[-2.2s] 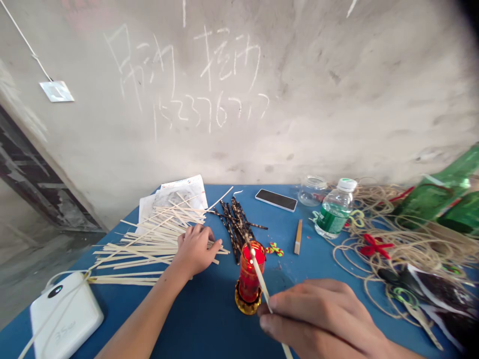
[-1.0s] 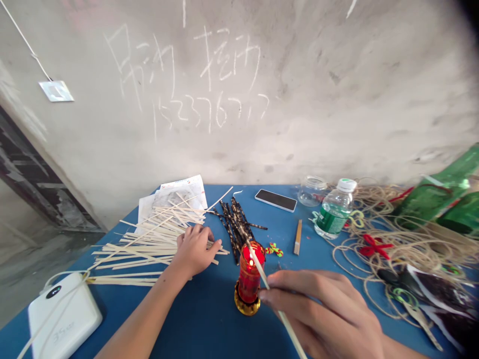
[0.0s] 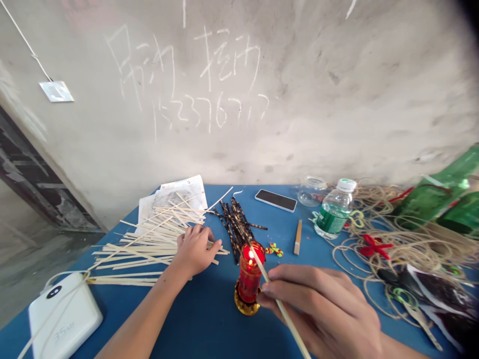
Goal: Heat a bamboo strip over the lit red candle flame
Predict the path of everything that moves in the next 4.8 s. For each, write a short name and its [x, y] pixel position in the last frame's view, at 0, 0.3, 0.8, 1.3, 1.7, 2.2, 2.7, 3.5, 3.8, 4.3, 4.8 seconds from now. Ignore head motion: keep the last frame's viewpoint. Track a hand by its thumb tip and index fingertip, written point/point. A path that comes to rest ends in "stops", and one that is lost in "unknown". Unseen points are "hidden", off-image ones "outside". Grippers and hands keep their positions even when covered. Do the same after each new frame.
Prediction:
thin bamboo strip: [275, 297] [273, 297] [272, 296] [269, 290] [268, 287] [275, 284] [276, 285] [279, 292] [282, 296] [286, 304] [319, 326]
right hand: [275, 293]/[267, 291] [273, 295]/[266, 292] [274, 301]/[265, 297] [277, 303]/[263, 299] [282, 304]/[261, 298] [281, 301]/[261, 297] [279, 303]/[259, 297] [278, 307]/[262, 318] unknown

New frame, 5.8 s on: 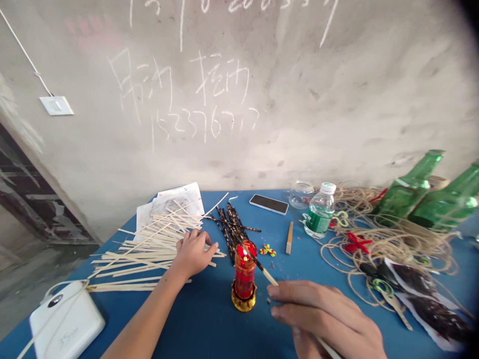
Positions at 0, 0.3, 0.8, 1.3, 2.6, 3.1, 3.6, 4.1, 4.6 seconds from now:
thin bamboo strip: [288, 299] [289, 300] [285, 295] [288, 297] [293, 298] [294, 299] [299, 298] [296, 300] [284, 294]
right hand: [307, 313]/[280, 321] [302, 310]/[276, 317] [301, 308]/[274, 317] [284, 302]/[268, 296] [298, 294]/[289, 291] [294, 293]/[289, 294] [275, 288]/[279, 288] [287, 300]/[272, 285] [281, 303]/[265, 277]

